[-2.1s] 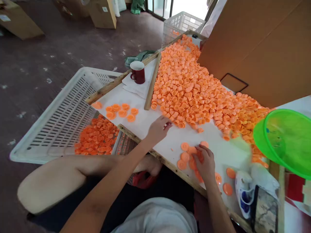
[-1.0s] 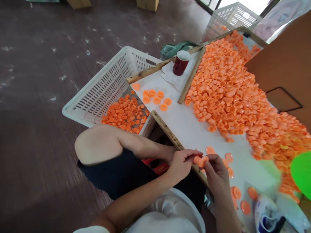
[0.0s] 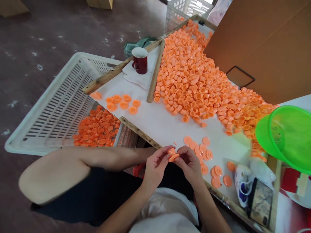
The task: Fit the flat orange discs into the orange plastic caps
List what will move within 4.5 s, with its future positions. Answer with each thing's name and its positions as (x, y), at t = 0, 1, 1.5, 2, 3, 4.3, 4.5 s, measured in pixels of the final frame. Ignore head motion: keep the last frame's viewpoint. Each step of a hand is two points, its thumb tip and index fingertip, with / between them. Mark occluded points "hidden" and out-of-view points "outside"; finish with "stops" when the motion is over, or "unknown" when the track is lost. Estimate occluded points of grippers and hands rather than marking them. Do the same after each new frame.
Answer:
orange plastic cap: (171, 152) (170, 153) (158, 142) hidden hidden hidden hidden
flat orange disc: (174, 157) (170, 157) (159, 144) hidden hidden hidden hidden
orange plastic cap: hidden hidden hidden hidden (176, 139) (177, 151) (176, 152)
flat orange disc: hidden hidden hidden (189, 145) (179, 144) (179, 155) (179, 155)
left hand: (170, 155)/(172, 147) (170, 159)/(171, 149) (157, 147)/(157, 139) (144, 124)/(143, 114) (176, 142)/(176, 142) (177, 159)/(176, 153) (175, 158)/(175, 152)
right hand: (176, 159)/(178, 157) (173, 159)/(172, 151) (172, 151)/(171, 143) (187, 145)/(187, 141) (182, 143)/(182, 143) (184, 157)/(179, 149) (183, 155)/(179, 149)

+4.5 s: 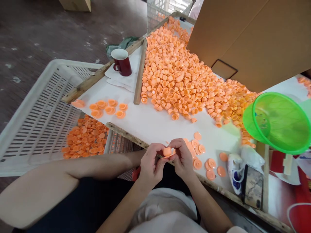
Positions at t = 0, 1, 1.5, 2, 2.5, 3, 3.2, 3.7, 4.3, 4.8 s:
orange plastic cap: (167, 151) (162, 146) (133, 137) hidden hidden hidden hidden hidden hidden hidden
flat orange disc: (169, 155) (163, 148) (134, 137) hidden hidden hidden hidden hidden hidden hidden
orange plastic cap: (174, 116) (174, 116) (174, 116) (174, 116) (174, 116) (178, 118) (179, 130) (178, 141) (173, 157) (155, 141)
flat orange disc: hidden hidden hidden hidden (189, 143) (189, 140) (188, 140) (180, 146) (172, 161) (155, 143)
left hand: (166, 158)/(166, 152) (162, 146)/(162, 147) (143, 144)/(141, 141) unknown
right hand: (173, 154)/(169, 148) (165, 148)/(163, 143) (163, 149)/(165, 137) (179, 149)/(177, 143) (187, 143)/(189, 140) (192, 140)/(192, 138) (190, 141)/(191, 139) (180, 145)/(179, 138) (174, 163)/(176, 154) (171, 150)/(173, 137)

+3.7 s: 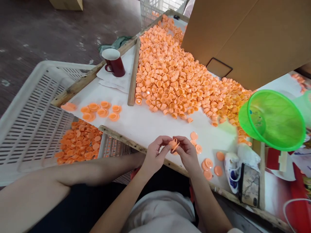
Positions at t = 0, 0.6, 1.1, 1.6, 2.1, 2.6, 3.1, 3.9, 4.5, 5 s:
orange plastic cap: (173, 144) (165, 163) (149, 146) hidden hidden hidden hidden hidden hidden hidden
flat orange disc: (175, 148) (168, 164) (150, 145) hidden hidden hidden hidden hidden hidden hidden
orange plastic cap: hidden hidden hidden hidden (146, 106) (167, 138) (168, 142) (167, 155) (163, 149) hidden
flat orange disc: (194, 135) (194, 135) (194, 135) (194, 135) (193, 138) (172, 140) (171, 145) (169, 159) (163, 151) hidden
left hand: (171, 147)/(172, 142) (164, 164)/(168, 158) (154, 154)/(153, 145) unknown
right hand: (175, 146)/(174, 139) (169, 165)/(171, 156) (166, 152)/(168, 139) (193, 138)/(195, 135) (193, 140)/(195, 136) (171, 143)/(174, 137) (170, 145)/(168, 137) (168, 163)/(168, 151) (166, 150)/(165, 148) (168, 147)/(171, 138)

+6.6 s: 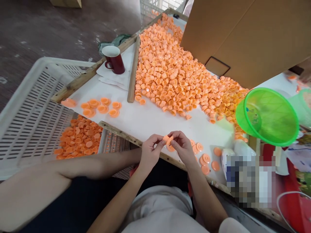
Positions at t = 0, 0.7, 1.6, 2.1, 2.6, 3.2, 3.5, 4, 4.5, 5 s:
orange plastic cap: (166, 138) (168, 148) (167, 159) hidden hidden hidden hidden hidden hidden hidden
flat orange disc: (170, 141) (171, 153) (168, 164) hidden hidden hidden hidden hidden hidden hidden
orange plastic cap: hidden hidden hidden hidden hidden (150, 118) (159, 137) (160, 139) (161, 142) (162, 148)
flat orange disc: hidden hidden hidden (172, 147) (172, 146) (169, 146) (167, 141) (164, 143) (164, 145) (164, 150)
left hand: (165, 141)/(167, 142) (168, 155)/(170, 145) (165, 167)/(167, 159) unknown
right hand: (172, 141)/(173, 139) (174, 153)/(174, 145) (169, 168)/(168, 153) (179, 143)/(177, 135) (174, 148)/(171, 144) (173, 147)/(174, 146) (168, 141)/(170, 134) (164, 143)/(166, 140) (165, 145)/(164, 139) (163, 153)/(164, 146)

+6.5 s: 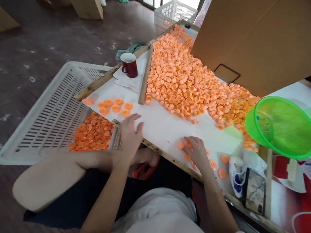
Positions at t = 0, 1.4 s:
flat orange disc: (188, 144) (172, 144)
left hand: (144, 122)/(143, 116) (168, 142)/(170, 138)
right hand: (185, 146)/(185, 139) (170, 146)/(173, 137)

